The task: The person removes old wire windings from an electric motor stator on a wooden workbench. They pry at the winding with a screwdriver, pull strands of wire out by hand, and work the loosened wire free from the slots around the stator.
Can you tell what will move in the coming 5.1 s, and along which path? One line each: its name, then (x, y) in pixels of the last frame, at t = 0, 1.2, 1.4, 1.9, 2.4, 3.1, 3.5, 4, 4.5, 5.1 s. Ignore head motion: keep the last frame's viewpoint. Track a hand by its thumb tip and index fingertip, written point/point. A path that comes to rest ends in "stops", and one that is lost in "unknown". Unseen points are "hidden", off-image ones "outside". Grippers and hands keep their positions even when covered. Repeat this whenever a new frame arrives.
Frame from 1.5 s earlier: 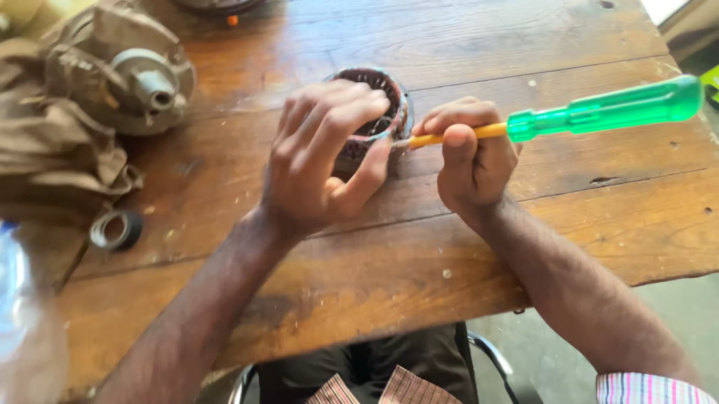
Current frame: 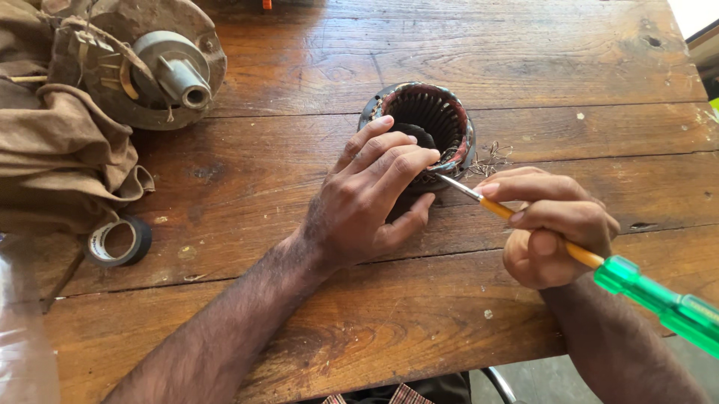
screwdriver with green handle and yellow shaft: (590, 260) (592, 143) (571, 125) (576, 132) (616, 141) (599, 170) (599, 162) (582, 135) (560, 135) (568, 107)
left hand: (428, 196)/(433, 156) (433, 198)/(435, 159) (432, 200)/(436, 158) (430, 202)/(435, 160) (430, 201)/(434, 159) (429, 199)/(433, 155) (430, 198)/(433, 163) (430, 200)/(430, 187) (432, 201)/(430, 190) (431, 198)/(424, 185)
right hand: (545, 239)/(522, 209) (581, 135)/(521, 158) (571, 111)/(518, 152) (567, 120)/(520, 166) (593, 128)/(538, 166) (563, 155)/(527, 170) (573, 136)/(531, 173) (582, 109)/(548, 153) (565, 95)/(545, 130) (540, 95)/(529, 95)

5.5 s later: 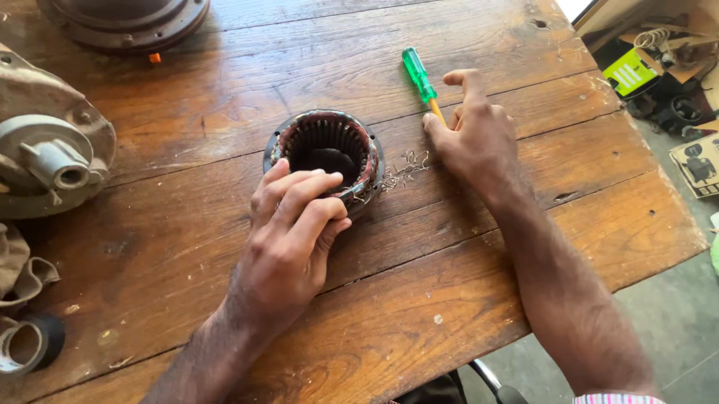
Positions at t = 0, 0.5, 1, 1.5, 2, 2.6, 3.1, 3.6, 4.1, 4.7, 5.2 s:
thin kinked wire strand: hidden hidden hidden hidden hidden (336, 206) (359, 230) (368, 210) (351, 215) (375, 258) (351, 272)
left hand: (349, 222)/(342, 212) (343, 221)/(340, 216) (338, 221)/(336, 215) (343, 221)/(333, 213) (346, 219)/(338, 205) (336, 223)/(332, 218) (345, 224)/(349, 202) (378, 242)/(347, 208) (367, 255)/(364, 242) (375, 258)/(379, 225) (349, 287)/(343, 271)
right hand: (432, 117)/(455, 80) (357, 219)/(365, 199) (343, 222)/(346, 204) (353, 234)/(359, 224) (358, 238)/(354, 222) (351, 217)/(351, 198) (372, 259)/(376, 236) (393, 225)/(394, 214) (386, 215)/(374, 207) (434, 298)/(414, 266) (349, 275)/(339, 225)

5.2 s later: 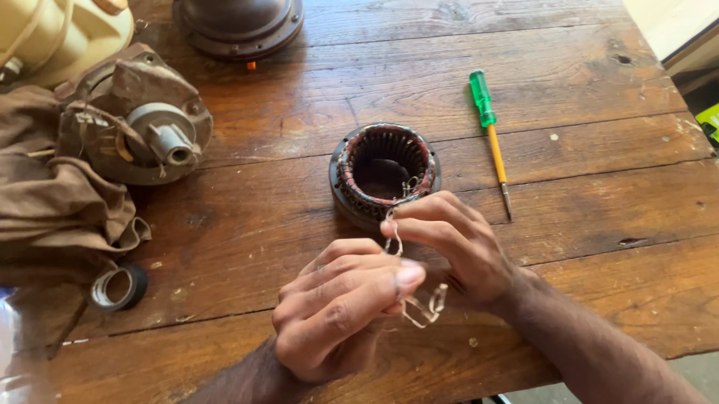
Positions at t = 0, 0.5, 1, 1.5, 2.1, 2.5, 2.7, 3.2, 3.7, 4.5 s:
thin kinked wire strand: (402, 281) (433, 241) (442, 242) (435, 230) (437, 238) (350, 312) (363, 308) (405, 282) (430, 295) (420, 291)
left hand: (401, 293)/(399, 276) (428, 266)/(432, 226) (425, 261)/(442, 233) (418, 239)/(422, 190) (416, 241)/(427, 186) (405, 243)/(390, 181) (378, 237)/(380, 218) (441, 389)/(409, 386) (433, 376)/(454, 369) outside
right hand: (398, 284)/(394, 234) (445, 273)/(444, 251) (469, 283)/(463, 256) (505, 207)/(470, 219) (413, 292)/(406, 298) (357, 343)/(365, 322) (365, 344)/(385, 322) (467, 265)/(428, 251) (442, 199)/(449, 187) (417, 216)/(421, 220)

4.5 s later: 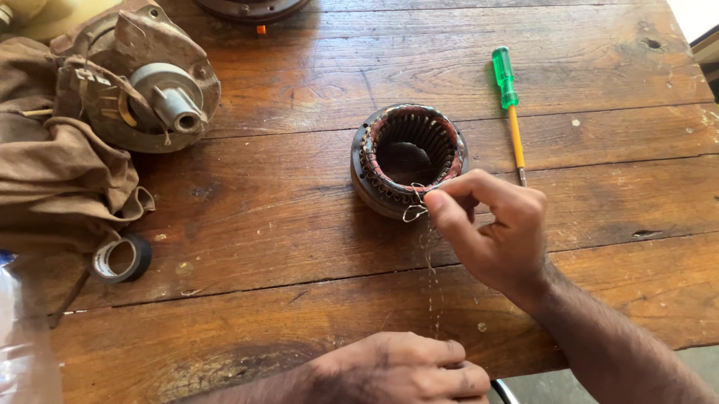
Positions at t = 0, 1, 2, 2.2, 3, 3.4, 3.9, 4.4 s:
thin kinked wire strand: (430, 269) (439, 280) (435, 263) (435, 266) (435, 265) (436, 271) (387, 255) (393, 233)
left hand: outside/(462, 395) outside/(475, 397) outside/(486, 402) outside/(489, 399) outside outside (431, 369)/(415, 364) (416, 243)/(413, 189)
right hand: (433, 194)/(436, 198) (397, 238)/(434, 234) (448, 190)/(453, 191) (470, 171)/(464, 171) (500, 126)/(526, 100) (432, 223)/(445, 229) (434, 252)/(433, 234) (423, 241)/(445, 230)

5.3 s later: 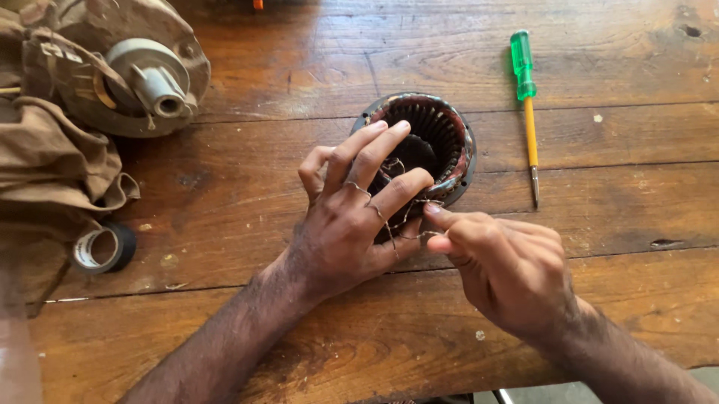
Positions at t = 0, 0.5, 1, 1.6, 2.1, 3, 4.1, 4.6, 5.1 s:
round motor stator: (413, 149) (425, 157) (413, 156) (408, 158) (411, 148) (419, 159) stops
thin kinked wire strand: (395, 230) (429, 223) (422, 212) (413, 220) (415, 225) (416, 229) (430, 217) (430, 219) (439, 220)
left hand: (429, 227)/(424, 184) (413, 216)/(419, 192) (430, 181)/(423, 170) (334, 361)/(335, 340) (427, 174)/(406, 162) (442, 179)/(385, 182) (414, 83)/(395, 114) (423, 93)/(400, 112) (442, 138)/(404, 133)
right hand: (453, 233)/(450, 226) (437, 242)/(461, 236) (418, 245)/(447, 238) (418, 231)/(427, 234) (411, 248)/(438, 243) (417, 257)/(436, 250) (422, 252)/(446, 247) (434, 247)/(459, 244) (446, 257)/(470, 264)

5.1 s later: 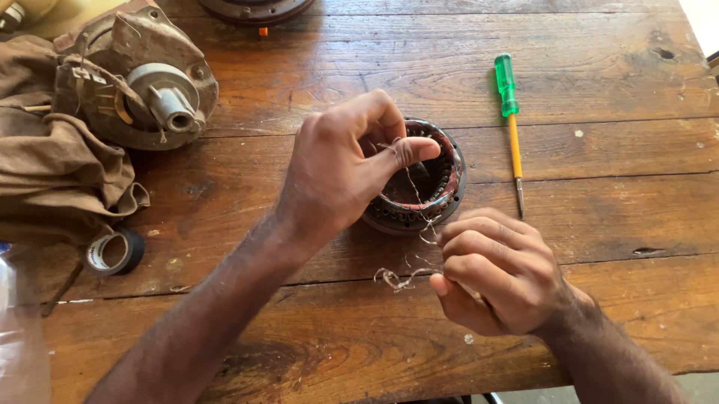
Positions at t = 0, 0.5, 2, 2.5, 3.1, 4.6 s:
thin kinked wire strand: (428, 229) (427, 233) (419, 277) (443, 280) (433, 270) (441, 240)
left hand: (429, 153)/(395, 149) (433, 176)/(393, 166) (446, 403)/(430, 392) outside/(446, 394) outside/(445, 395) (416, 239)/(440, 188)
right hand: (434, 264)/(457, 271) (444, 249)/(453, 258) outside (418, 242)/(427, 222) (422, 244)/(444, 223) (461, 221)/(457, 214)

